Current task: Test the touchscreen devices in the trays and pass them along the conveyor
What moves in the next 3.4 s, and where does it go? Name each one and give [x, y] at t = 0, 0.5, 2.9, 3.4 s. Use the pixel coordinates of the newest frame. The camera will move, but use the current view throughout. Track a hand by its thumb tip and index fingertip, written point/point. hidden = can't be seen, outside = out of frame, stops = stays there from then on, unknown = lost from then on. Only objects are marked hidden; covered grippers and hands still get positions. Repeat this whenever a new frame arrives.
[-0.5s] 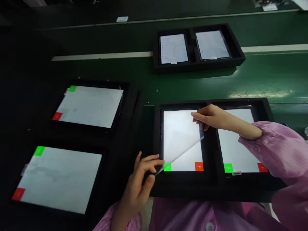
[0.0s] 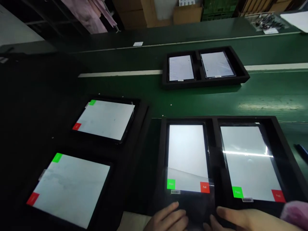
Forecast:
black foam tray with two tablets showing green text: hidden hidden [234, 79] [236, 94]
left hand: [180, 229]/[187, 226] [173, 208]/[181, 210] [183, 93]/[179, 90] [219, 68]/[215, 65]

